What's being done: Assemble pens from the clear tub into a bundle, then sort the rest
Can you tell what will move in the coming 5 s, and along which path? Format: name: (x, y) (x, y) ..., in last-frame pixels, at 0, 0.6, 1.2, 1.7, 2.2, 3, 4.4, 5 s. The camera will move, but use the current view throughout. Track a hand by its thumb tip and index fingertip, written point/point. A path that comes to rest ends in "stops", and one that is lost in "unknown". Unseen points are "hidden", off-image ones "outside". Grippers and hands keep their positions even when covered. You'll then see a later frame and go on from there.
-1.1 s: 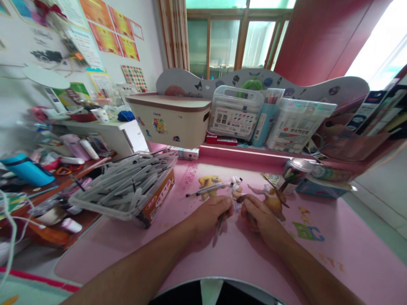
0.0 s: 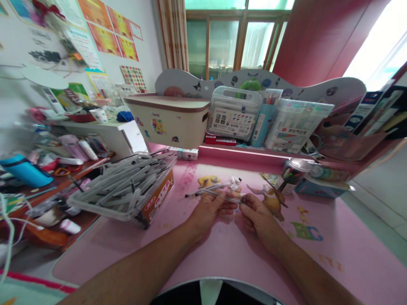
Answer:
translucent gel pen: (223, 197) (223, 198) (224, 197) (214, 192) (204, 192) (223, 208) (24, 171) (114, 164)
thin black pen refill: hidden hidden hidden hidden (221, 211) (233, 201) (15, 174) (110, 165)
left hand: (228, 191)/(233, 197) (228, 192)/(232, 199) (228, 192)/(231, 198) (221, 186)/(225, 195) (200, 181)/(206, 180) (226, 201)/(230, 202) (98, 182)/(93, 178) (131, 171)/(135, 167)
right hand: (238, 203)/(243, 207) (242, 198)/(242, 211) (236, 205)/(240, 206) (241, 214)/(242, 207) (237, 228)/(240, 225) (242, 201)/(237, 205) (243, 209)/(238, 201) (242, 210)/(236, 202)

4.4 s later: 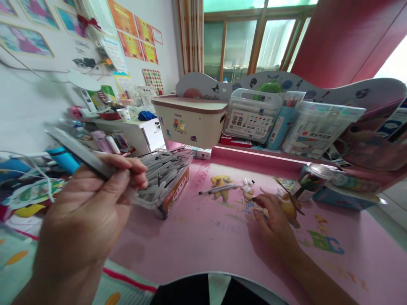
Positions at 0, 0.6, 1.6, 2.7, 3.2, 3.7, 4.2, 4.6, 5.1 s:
translucent gel pen: (89, 159) (143, 159) (151, 169) hidden hidden hidden hidden hidden hidden
thin black pen refill: (84, 161) (140, 159) hidden hidden hidden hidden hidden hidden hidden
left hand: (136, 172)/(133, 169) (156, 165)/(159, 162) (166, 167)/(164, 161) (158, 173)/(163, 155) (157, 185)/(169, 167) (157, 192)/(165, 163) (181, 233)/(185, 206) (220, 203)/(224, 202) (219, 200)/(221, 199)
right hand: (257, 211)/(252, 202) (255, 212)/(250, 203) (253, 214)/(248, 206) (252, 214)/(246, 208) stops

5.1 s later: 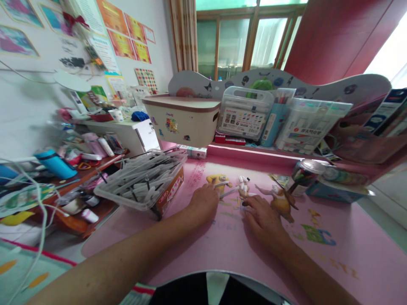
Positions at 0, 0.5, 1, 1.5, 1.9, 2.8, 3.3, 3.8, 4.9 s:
translucent gel pen: (227, 192) (237, 203) (240, 193) (232, 195) (229, 193) (230, 209) (229, 199) (227, 195) (225, 195)
left hand: (214, 199)/(217, 198) (229, 203)/(233, 198) (248, 202)/(246, 202) (242, 199)/(240, 208) (239, 195)/(237, 202) (244, 210)/(249, 210) (243, 202)/(244, 201) (238, 194)/(240, 199) (235, 193)/(237, 197)
right hand: (248, 212)/(242, 208) (247, 209)/(241, 207) (244, 209)/(234, 206) (239, 210)/(229, 208) (239, 208)/(230, 206) (249, 197)/(255, 216) (250, 197)/(253, 209) (246, 202)/(247, 211) (245, 201)/(248, 212)

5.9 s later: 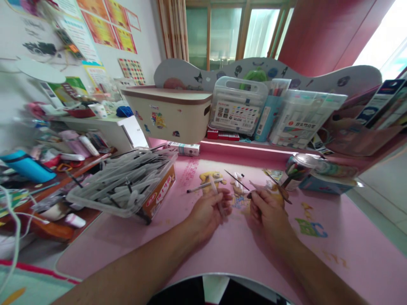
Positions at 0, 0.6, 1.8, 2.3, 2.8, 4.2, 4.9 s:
translucent gel pen: (218, 198) (231, 216) (229, 220) (230, 207) outside (111, 159) (121, 169)
thin black pen refill: (238, 180) (222, 197) (227, 203) (234, 200) (4, 141) hidden hidden
left hand: (222, 195)/(226, 191) (232, 207)/(234, 197) (235, 210)/(239, 204) (240, 217)/(244, 215) (78, 175)/(77, 169) (111, 166)/(122, 157) (121, 173)/(135, 158)
right hand: (250, 192)/(252, 200) (238, 208)/(229, 205) (237, 208)/(232, 206) (246, 201)/(242, 198) (245, 203)/(242, 200) stops

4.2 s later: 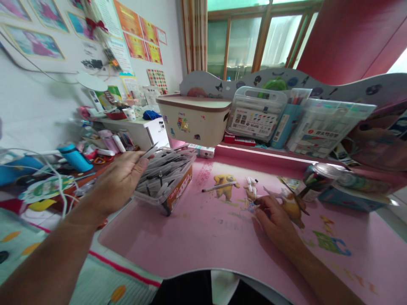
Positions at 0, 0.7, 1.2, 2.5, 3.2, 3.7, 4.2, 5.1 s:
translucent gel pen: (146, 155) (154, 164) hidden hidden hidden hidden hidden hidden
translucent gel pen: (219, 186) (219, 186) (219, 186) (243, 191) (240, 197) (241, 204) (237, 219) (239, 195)
left hand: (147, 161)/(153, 155) (155, 167)/(164, 156) unknown

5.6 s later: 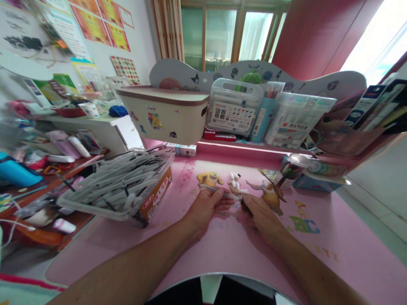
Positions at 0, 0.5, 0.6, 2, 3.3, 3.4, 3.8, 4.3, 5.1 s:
translucent gel pen: (221, 193) (219, 191) (219, 192) (224, 207) (224, 215) (223, 216) (195, 197) (136, 154) hidden
left hand: (226, 187)/(228, 193) (226, 187)/(228, 192) (226, 187)/(227, 191) (228, 193)/(227, 193) (230, 203)/(233, 201) (232, 205)/(235, 204) (184, 225)/(199, 204) (128, 158)/(133, 146) (124, 155)/(138, 150)

